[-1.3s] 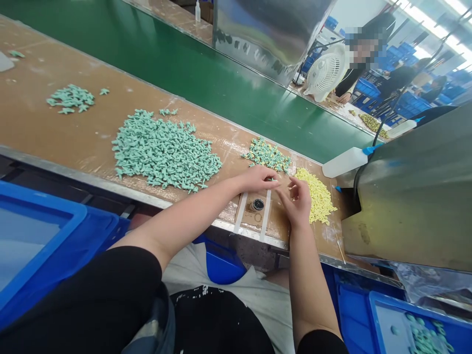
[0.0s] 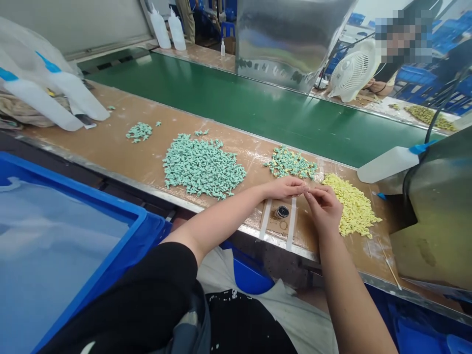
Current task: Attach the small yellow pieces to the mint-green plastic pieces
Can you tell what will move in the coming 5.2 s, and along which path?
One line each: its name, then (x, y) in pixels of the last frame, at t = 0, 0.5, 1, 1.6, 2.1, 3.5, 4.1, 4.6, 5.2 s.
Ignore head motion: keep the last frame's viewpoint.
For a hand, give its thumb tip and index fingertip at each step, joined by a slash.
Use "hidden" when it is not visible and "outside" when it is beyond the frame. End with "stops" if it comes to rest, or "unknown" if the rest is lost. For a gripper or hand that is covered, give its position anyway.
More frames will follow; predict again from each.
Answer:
small yellow piece: (308, 189) (310, 194) (292, 213) (282, 214) (296, 192) (290, 201) (291, 199) (311, 183) (301, 184)
mint-green plastic piece: hidden hidden hidden hidden (254, 177) (278, 165) (288, 174) (296, 182) (299, 184)
left hand: (316, 191)/(295, 195) (320, 194)/(303, 205) (238, 182)/(235, 179) (239, 184)/(237, 180) (253, 181)/(255, 181) (284, 156)/(288, 161) (299, 167)/(300, 171) (305, 189)/(304, 185) (303, 190)/(295, 194)
right hand: (305, 192)/(305, 192) (309, 197)/(308, 196) (298, 215)/(294, 215) (285, 214)/(283, 217) (298, 192)/(297, 195) (293, 200)/(291, 204) (295, 198)/(293, 199) (313, 184)/(311, 185) (304, 185)/(302, 186)

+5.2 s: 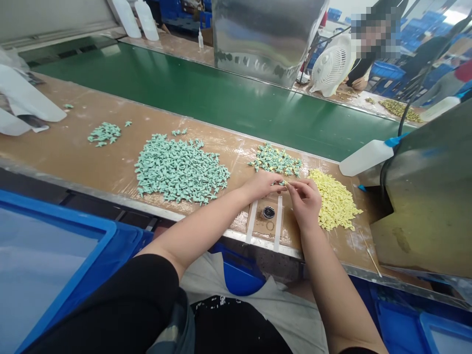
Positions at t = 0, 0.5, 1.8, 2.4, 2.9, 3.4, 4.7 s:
small yellow piece: hidden hidden hidden (308, 183) (286, 185) (284, 181) (267, 209)
left hand: (287, 188)/(280, 193) (283, 191)/(276, 194) (265, 159)/(273, 158) (282, 172)/(282, 177) (291, 175)/(289, 186) (292, 175)/(277, 186) (286, 169)/(281, 169)
right hand: (288, 184)/(286, 185) (286, 187)/(286, 190) (284, 185)/(285, 179) (305, 187)/(305, 189) (289, 179)/(288, 179) (286, 184)/(285, 184) (269, 209)/(268, 210)

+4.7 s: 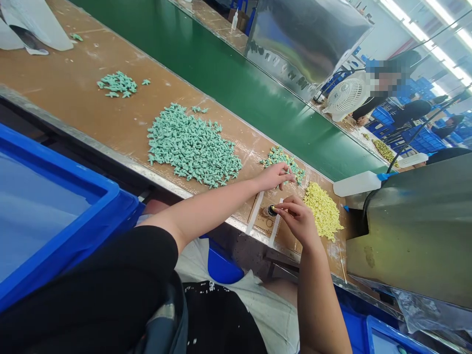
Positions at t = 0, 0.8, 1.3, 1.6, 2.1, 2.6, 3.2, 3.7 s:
small yellow piece: (273, 207) (312, 195) (312, 194) (288, 205) (275, 208) (301, 193) stops
mint-green plastic piece: (288, 174) (290, 181) (289, 178) (286, 175) (290, 178) (294, 188) (293, 193) (295, 193)
left hand: (297, 175)/(291, 175) (303, 190)/(291, 186) (296, 184)/(294, 181) (293, 183)/(290, 177) (298, 186)/(294, 182) (297, 194)/(291, 196) (292, 198)/(287, 201) (298, 202)/(288, 201)
right hand: (276, 207)/(274, 208) (312, 196)/(308, 200) (314, 194)/(310, 199) (290, 204)/(289, 204) (278, 208)/(275, 208) (301, 193)/(299, 194) (296, 193)/(296, 196) (295, 195)/(302, 188)

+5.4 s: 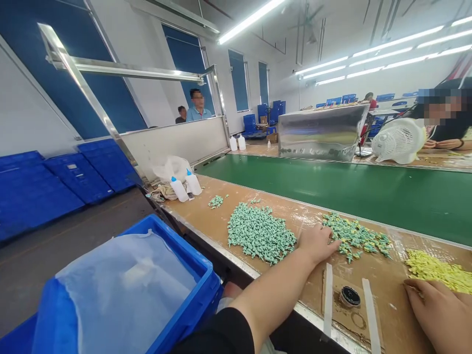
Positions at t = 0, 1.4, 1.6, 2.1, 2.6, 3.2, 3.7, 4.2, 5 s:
small yellow piece: hidden (375, 266) (371, 268) (383, 288) (359, 299) (348, 294) (358, 277) (363, 273) (365, 263)
mint-green plastic piece: hidden hidden hidden hidden hidden (343, 243) (359, 242) (361, 247) (361, 261)
left hand: (342, 243)/(332, 238) (382, 260)/(365, 273) (383, 265)/(364, 276) (334, 232)/(326, 238) (293, 252)/(292, 251) (358, 239)/(350, 242) (357, 240)/(368, 247) (364, 254)/(371, 247) (368, 270)/(361, 272)
right hand: (407, 285)/(402, 292) (377, 271)/(374, 272) (376, 274)/(373, 273) (382, 289)/(383, 291) (362, 302)/(359, 305) (349, 295)/(351, 302) (357, 279)/(361, 284) (364, 274)/(364, 276) (370, 265)/(366, 265)

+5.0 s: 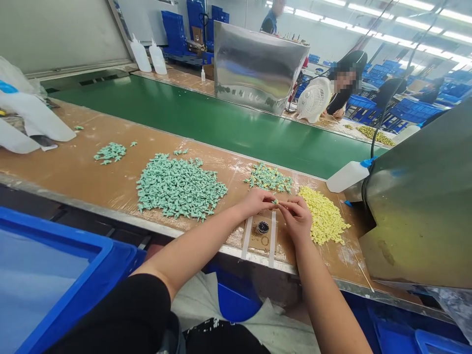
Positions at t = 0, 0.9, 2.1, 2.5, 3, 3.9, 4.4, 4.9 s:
small yellow piece: hidden (275, 199) (277, 206) (278, 208) (279, 216) (263, 230) (269, 215) (279, 199)
mint-green plastic piece: hidden hidden hidden hidden hidden hidden (230, 187) (271, 196)
left hand: (277, 207)/(272, 209) (281, 204)/(274, 207) (279, 206)/(272, 211) (280, 203)/(273, 214) (284, 210)/(273, 223) (220, 198)/(219, 197) (233, 192)/(230, 193) (278, 192)/(273, 195)
right hand: (279, 204)/(277, 204) (281, 203)/(275, 198) (277, 209)/(278, 208) (279, 212)/(277, 211) (281, 218)/(279, 218) (265, 230)/(262, 232) (270, 217)/(268, 218) (283, 201)/(280, 202)

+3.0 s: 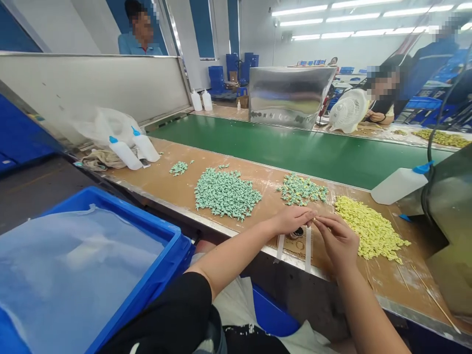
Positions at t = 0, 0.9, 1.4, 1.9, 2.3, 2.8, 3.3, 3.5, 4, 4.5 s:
small yellow piece: (313, 219) (297, 232) (303, 218) (313, 204) (308, 204) (307, 208) hidden hidden hidden hidden
mint-green plastic piece: hidden hidden (265, 193) (304, 202) (303, 204) (304, 208) (302, 202) (302, 202) hidden hidden
small yellow piece: hidden hidden hidden hidden hidden hidden hidden (337, 213) (324, 211) (310, 212)
left hand: (318, 213)/(308, 226) (256, 203)/(255, 202) (268, 197)/(265, 198) (311, 197)/(306, 201) (311, 202)/(307, 202) (311, 205)/(308, 205) unknown
right hand: (315, 221)/(313, 221) (300, 231)/(297, 235) (304, 218)/(302, 220) (317, 206)/(314, 207) (311, 207)/(307, 207) (308, 210)/(308, 213) (315, 210)/(318, 202) (336, 214)/(335, 214) (324, 212)/(322, 215) (312, 212)/(309, 212)

